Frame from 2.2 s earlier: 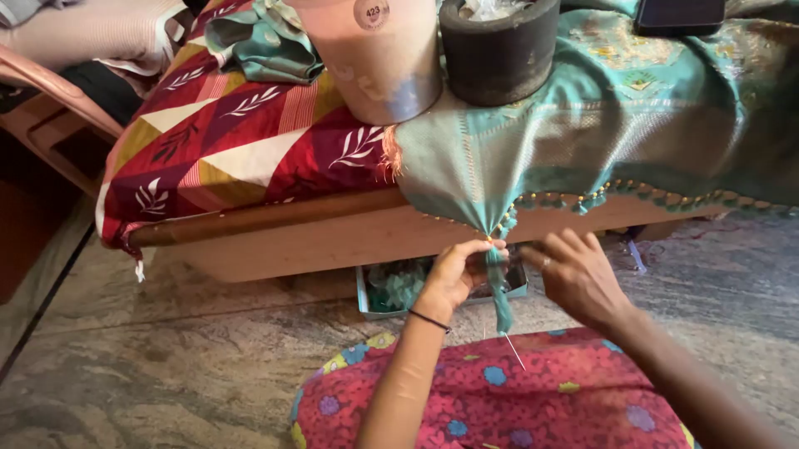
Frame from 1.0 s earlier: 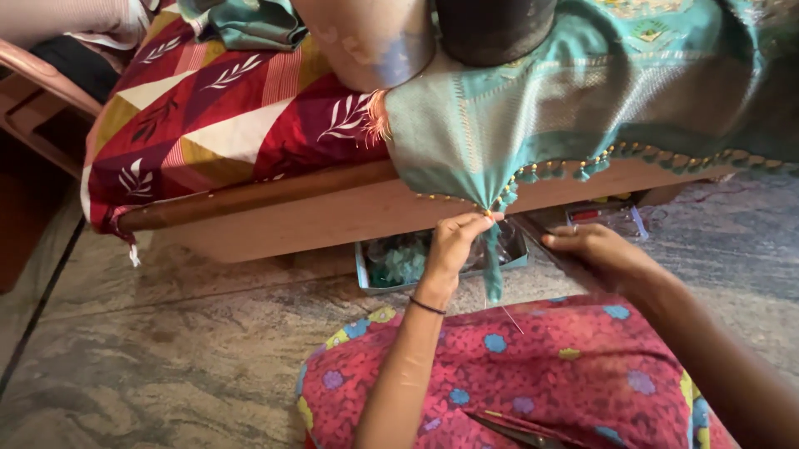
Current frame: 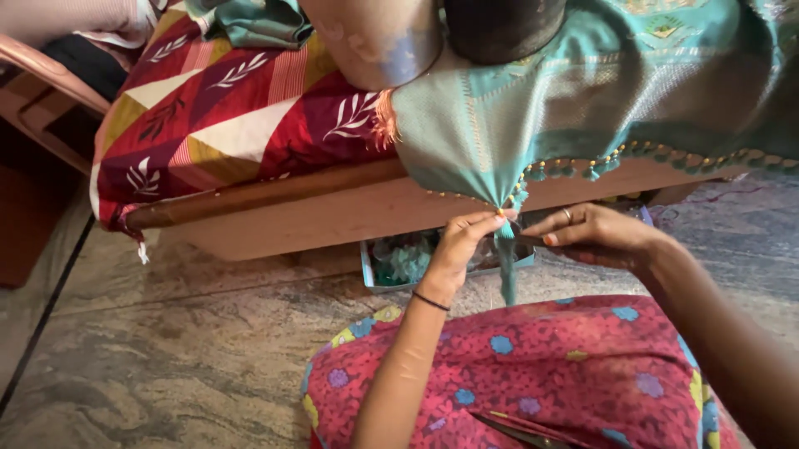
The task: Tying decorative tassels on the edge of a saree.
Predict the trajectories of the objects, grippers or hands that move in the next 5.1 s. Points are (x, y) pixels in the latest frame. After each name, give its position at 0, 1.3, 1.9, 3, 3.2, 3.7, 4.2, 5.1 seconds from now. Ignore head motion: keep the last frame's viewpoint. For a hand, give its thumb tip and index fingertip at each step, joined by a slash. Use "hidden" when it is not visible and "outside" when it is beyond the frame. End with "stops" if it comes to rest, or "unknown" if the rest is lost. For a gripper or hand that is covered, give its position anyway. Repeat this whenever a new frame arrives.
teal silk thread bundle: (507, 262) (501, 237) (498, 269) (506, 256) (507, 253) (506, 254) (504, 254) (500, 258)
dark brown comb: (549, 241) hidden (546, 323) stops
teal saree with beaded tassel edge: (593, 100) (579, 93) (587, 88) (590, 96) (589, 91) stops
thin copper thread strand: hidden hidden hidden hidden (426, 130) (448, 142) (472, 149) (495, 174)
right hand: (549, 244)/(528, 242) (499, 239)/(487, 240) (504, 221)/(493, 224) (424, 136)/(424, 122) (433, 135)/(436, 129) (475, 132)/(474, 130) (492, 170)/(493, 162) (494, 155)/(490, 145)

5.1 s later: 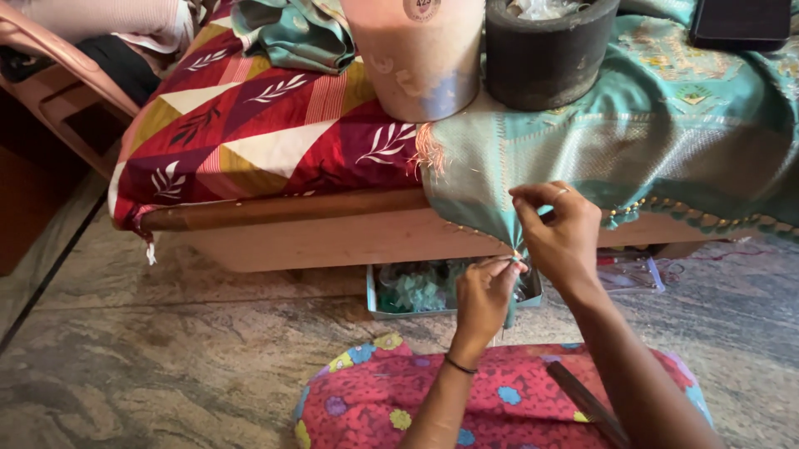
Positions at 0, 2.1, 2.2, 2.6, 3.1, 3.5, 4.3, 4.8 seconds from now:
teal silk thread bundle: (512, 303) (527, 291) (528, 290) (508, 294) (514, 275) hidden hidden (510, 299)
teal saree with beaded tassel edge: (612, 147) (642, 143) (641, 142) (630, 143) (632, 143) (632, 150) (626, 143) (622, 144)
thin copper thread strand: (514, 218) hidden hidden (524, 258) (515, 245) hidden hidden (512, 259)
left hand: (518, 263)/(520, 265) (522, 261)/(525, 262) (525, 261)/(527, 260) (517, 260)/(526, 262) (514, 269)/(518, 270) (510, 272)/(504, 261) (502, 269)/(506, 269) (503, 273)/(509, 272)

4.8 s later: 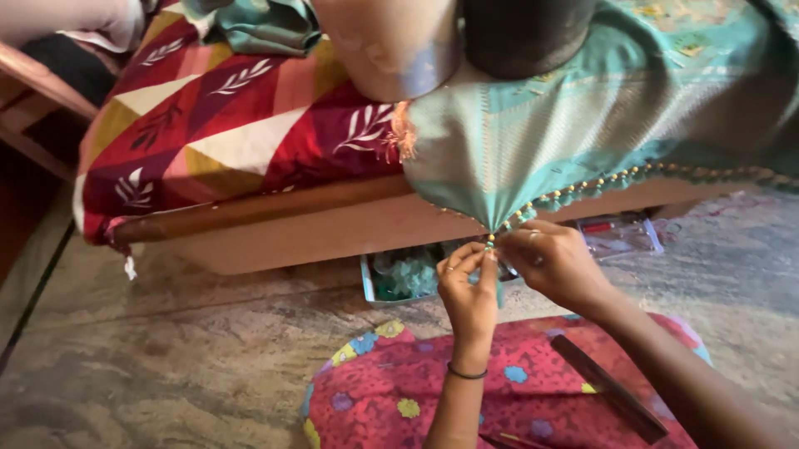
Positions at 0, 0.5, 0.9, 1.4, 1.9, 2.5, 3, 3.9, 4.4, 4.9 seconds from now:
teal silk thread bundle: (498, 282) hidden hidden hidden (513, 281) (508, 259) (518, 276) (512, 271) (510, 281) (514, 278)
thin copper thread strand: (497, 242) hidden hidden hidden (518, 241) (512, 242) (513, 244) (510, 241) (519, 243) (509, 235)
left hand: (490, 256)/(495, 254) (497, 254)/(500, 253) (493, 253)/(495, 250) (512, 248)/(506, 242) (513, 249)/(509, 251) (521, 251)/(504, 242) (505, 238)/(503, 236) (498, 236)/(499, 237) (515, 247)/(516, 244) (503, 239)/(498, 239)
right hand: (506, 251)/(500, 240) (512, 254)/(500, 245) (500, 247)/(496, 239) (534, 253)/(516, 241) (528, 246)/(530, 242) (526, 234)/(522, 233) (529, 241)/(529, 239) (530, 247)/(529, 246) (529, 246)/(529, 247) (520, 238)/(523, 229)

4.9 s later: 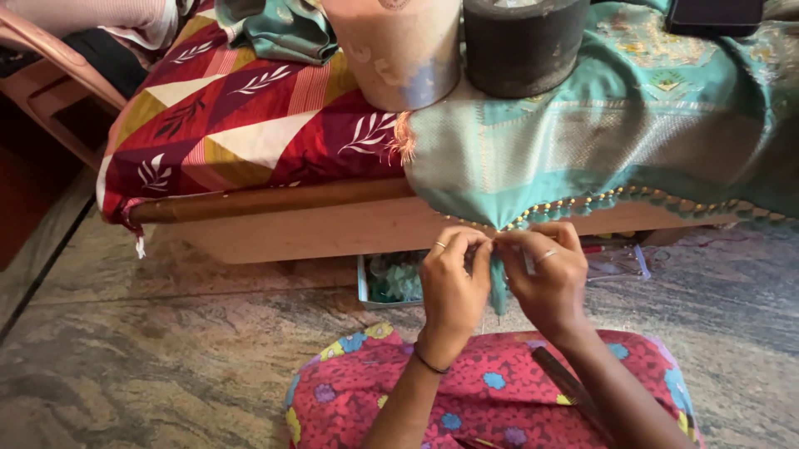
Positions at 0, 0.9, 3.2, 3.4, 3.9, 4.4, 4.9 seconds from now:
teal silk thread bundle: (498, 279) (507, 275) (503, 258) (502, 251) (504, 253) (495, 258) (502, 270)
large metal scissors: (481, 444) (481, 444) hidden (633, 412) (597, 322) (564, 330) (560, 322)
teal saree with beaded tassel edge: (597, 131) (602, 134) (649, 123) (635, 122) (614, 134) (629, 129) (628, 130)
left hand: (489, 242)/(485, 241) (491, 242)/(487, 242) (493, 236)/(488, 237) (508, 235)/(485, 209) (491, 228)/(492, 214) (483, 251)/(488, 252) (473, 245)/(481, 248)
right hand: (505, 242)/(508, 233) (522, 246)/(521, 244) outside outside (606, 383)/(621, 381) (582, 385)/(573, 365) (579, 371)/(567, 378)

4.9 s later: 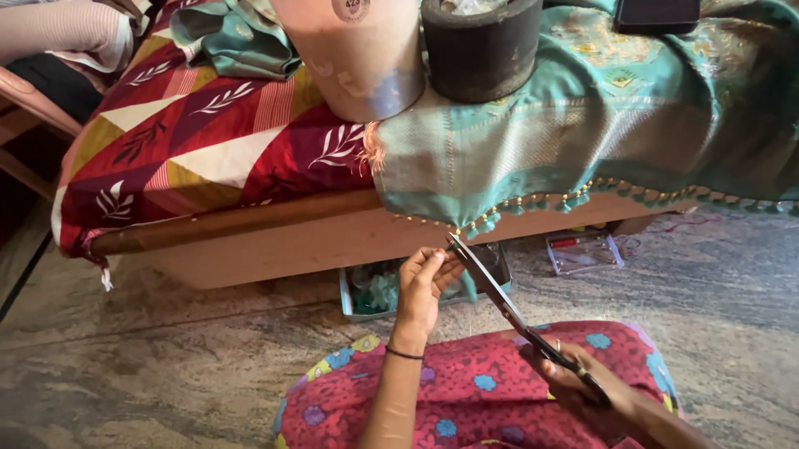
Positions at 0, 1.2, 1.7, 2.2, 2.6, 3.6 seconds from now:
teal silk thread bundle: (466, 276) (466, 259) (468, 276) (463, 305) (465, 290) (437, 304)
large metal scissors: (521, 324) (542, 341) (570, 305) (553, 286) (533, 281) (607, 419)
teal saree with beaded tassel edge: (572, 131) (578, 135) (572, 138) (568, 140) (580, 140) (562, 150)
left hand: (436, 253)/(444, 256) (458, 233)/(457, 223) (464, 250)/(474, 253) (457, 267)/(473, 273) (459, 269)/(472, 275) (423, 278)/(432, 276)
right hand: (545, 370)/(536, 377) (558, 387)/(569, 401) (593, 361)/(607, 354) (593, 349)/(598, 283) (554, 341)/(562, 280) outside

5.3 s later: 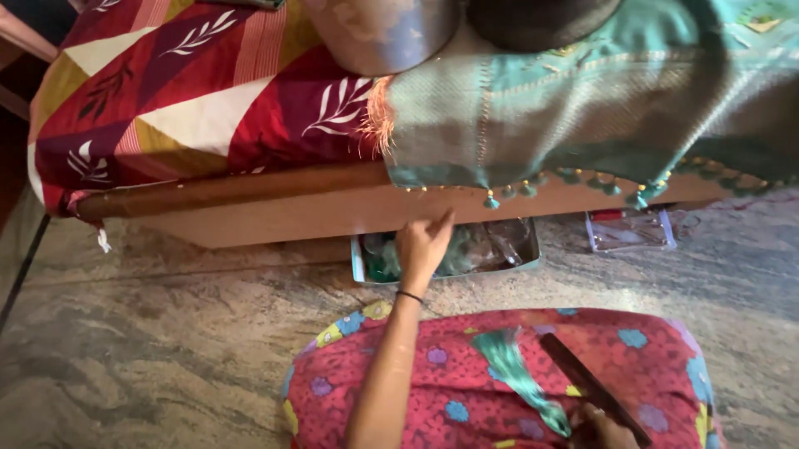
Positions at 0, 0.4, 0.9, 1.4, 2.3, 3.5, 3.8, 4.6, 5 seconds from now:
teal silk thread bundle: (514, 372) (498, 355) (503, 353) (506, 354) (496, 344) (484, 263) (486, 254) hidden hidden
teal saree with beaded tassel edge: (605, 102) (627, 93) (653, 85) (652, 78) (619, 73) (566, 96) (571, 96) (574, 103) (572, 116)
left hand: (451, 217)/(446, 225) (477, 203)/(479, 199) (477, 190)/(479, 186) (468, 187)/(470, 182) (462, 198)/(464, 198) (469, 240)/(470, 239) (470, 239)/(469, 239) (470, 236)/(465, 228) (494, 245)/(500, 225)
right hand: (577, 416)/(576, 411) (567, 408)/(555, 394) (536, 366)/(530, 358) (538, 364)/(536, 358) (513, 335)/(514, 327) (486, 234)/(483, 224) (486, 233)/(483, 223) (487, 229)/(486, 222) (487, 242)/(498, 238)

